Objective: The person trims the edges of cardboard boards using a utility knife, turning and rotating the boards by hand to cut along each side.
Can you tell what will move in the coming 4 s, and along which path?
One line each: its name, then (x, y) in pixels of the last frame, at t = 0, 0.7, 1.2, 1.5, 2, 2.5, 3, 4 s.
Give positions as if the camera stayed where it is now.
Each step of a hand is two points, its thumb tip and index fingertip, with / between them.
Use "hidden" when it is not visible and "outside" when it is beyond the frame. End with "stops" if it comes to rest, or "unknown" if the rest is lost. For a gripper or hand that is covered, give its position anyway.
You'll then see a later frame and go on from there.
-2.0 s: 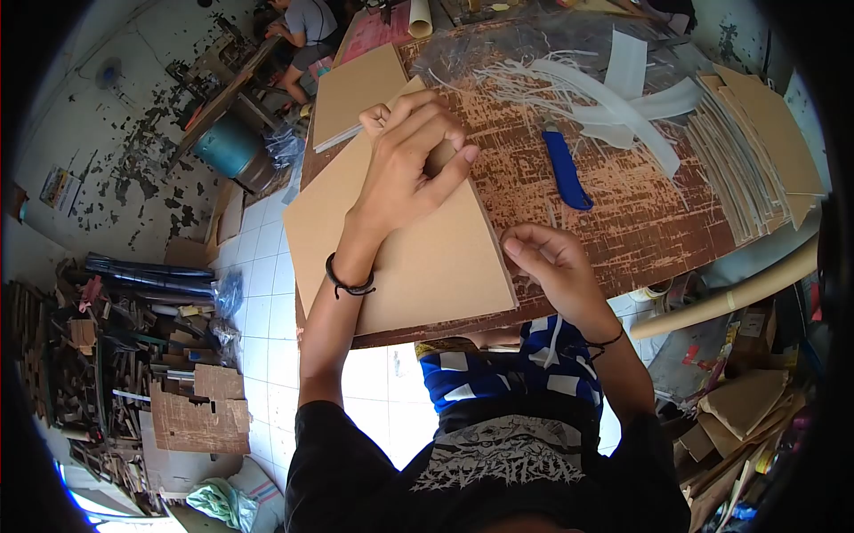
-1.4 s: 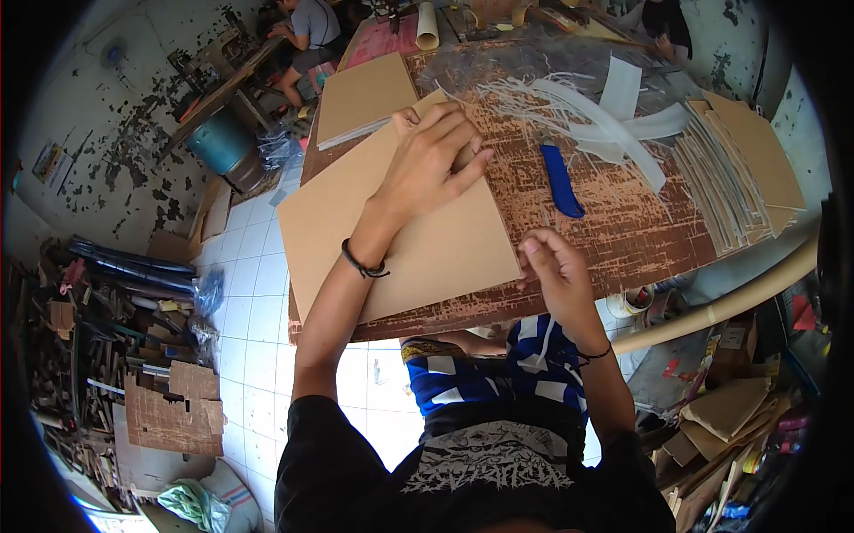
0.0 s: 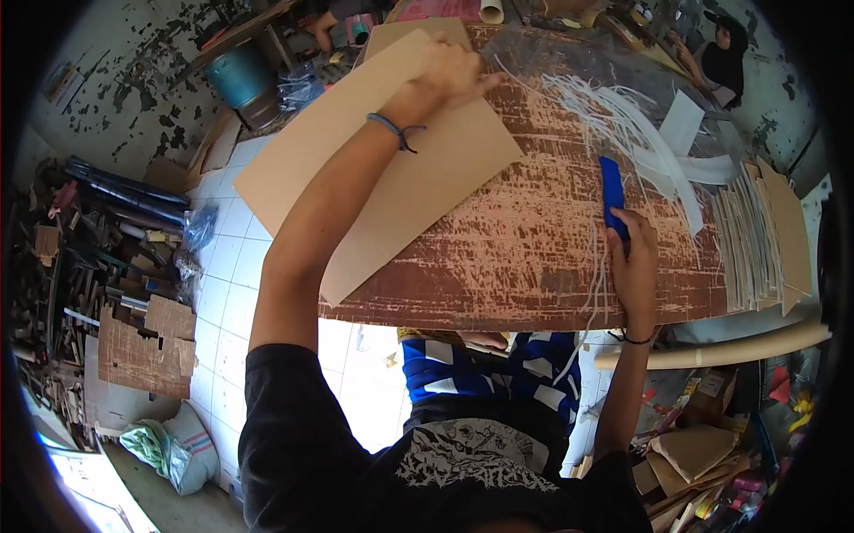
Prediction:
brown cardboard board: (380, 160) (428, 96) (421, 98) (453, 146) (481, 159) (514, 158) (425, 130) (469, 211)
left hand: (504, 81)/(463, 79) outside unknown
right hand: (615, 231)/(618, 212) (567, 233)/(577, 189) (564, 216)/(543, 218) (612, 211)/(587, 211) (651, 212)/(630, 208) (685, 230)/(668, 222) (688, 240)/(681, 220) (638, 225)/(635, 207)

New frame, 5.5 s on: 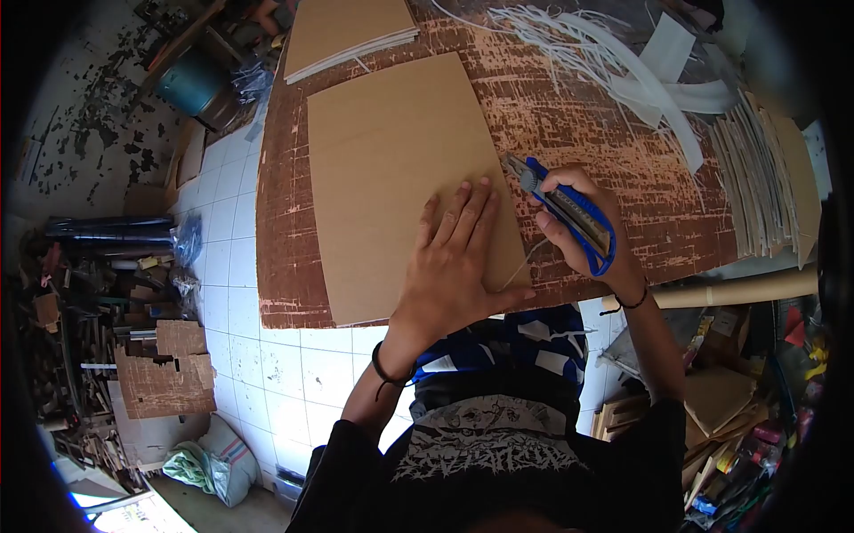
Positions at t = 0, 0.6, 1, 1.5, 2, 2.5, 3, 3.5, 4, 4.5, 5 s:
blue utility knife: (567, 213) (564, 270) (584, 269) (557, 233) (580, 280) (588, 325) (590, 345) (563, 226) (584, 300) (572, 239) (580, 291)
right hand: (539, 215)/(547, 186) (551, 277)/(548, 245) (559, 253)/(556, 227) (540, 216)/(543, 188) (559, 267)/(562, 239) (569, 313)/(573, 284) (575, 335)/(577, 310) (541, 207)/(542, 181) (564, 287)/(570, 261) (551, 225)/(555, 198) (560, 275)/(564, 249)

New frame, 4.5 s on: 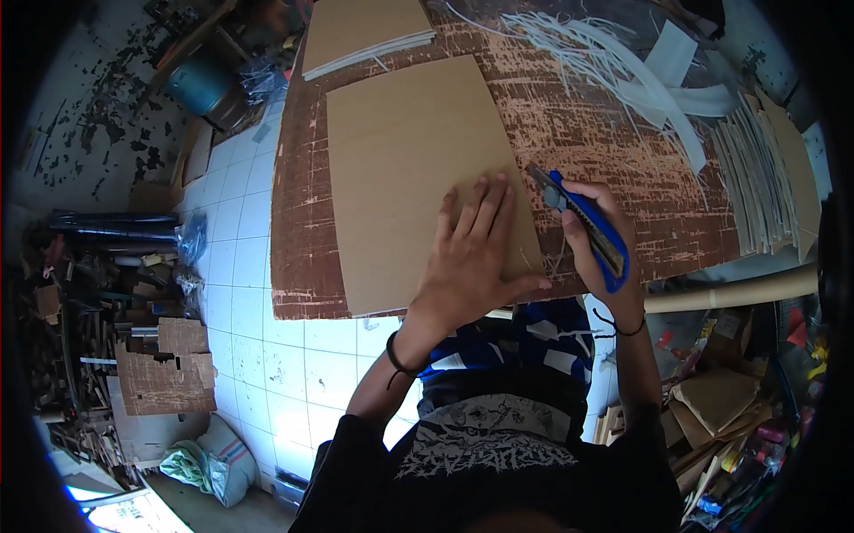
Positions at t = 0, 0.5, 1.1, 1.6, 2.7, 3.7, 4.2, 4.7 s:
brown cardboard board: (427, 180) (428, 177) (425, 179) (425, 180) (425, 178) (431, 177) (431, 177) (418, 155)
blue utility knife: (587, 227) (596, 277) (578, 221) (600, 272) (588, 235) (650, 236) (646, 242) (622, 250)
left hand: (545, 288)/(504, 188) (545, 285)/(504, 187) (545, 284)/(503, 188) (544, 284)/(503, 188) (543, 282)/(504, 188) (583, 315)/(584, 230) (533, 329)/(558, 255) (516, 251)/(516, 196)
right hand: (566, 215)/(569, 190) (575, 264)/(579, 239) (558, 208)/(562, 181) (572, 257)/(576, 234) (565, 222)/(566, 197) (639, 220)/(637, 202) (633, 225)/(632, 205) (600, 234)/(605, 208)

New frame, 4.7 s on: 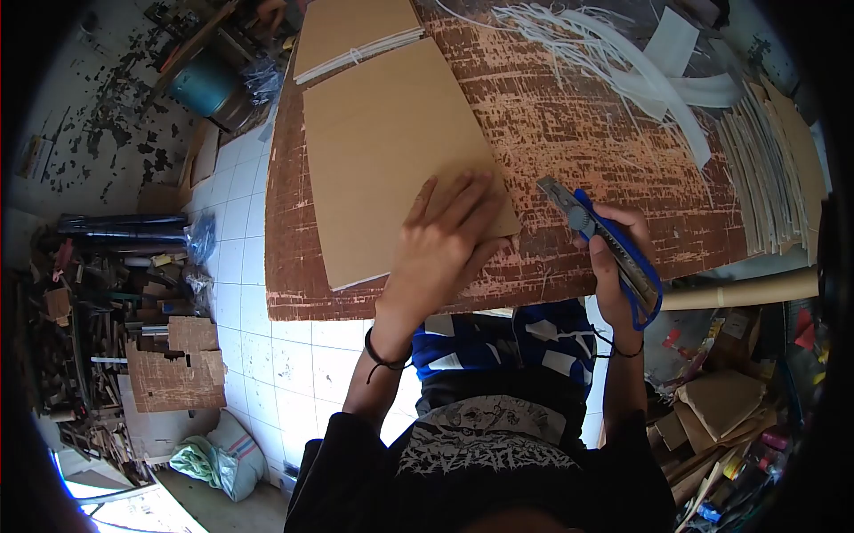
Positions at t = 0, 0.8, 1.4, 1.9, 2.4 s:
blue utility knife: (612, 253) (581, 289) (586, 266) (591, 267) (607, 251)
right hand: (589, 237)/(595, 207) (561, 284)/(561, 255) (564, 254)/(565, 227) (567, 254)/(568, 231) (577, 236)/(582, 209)

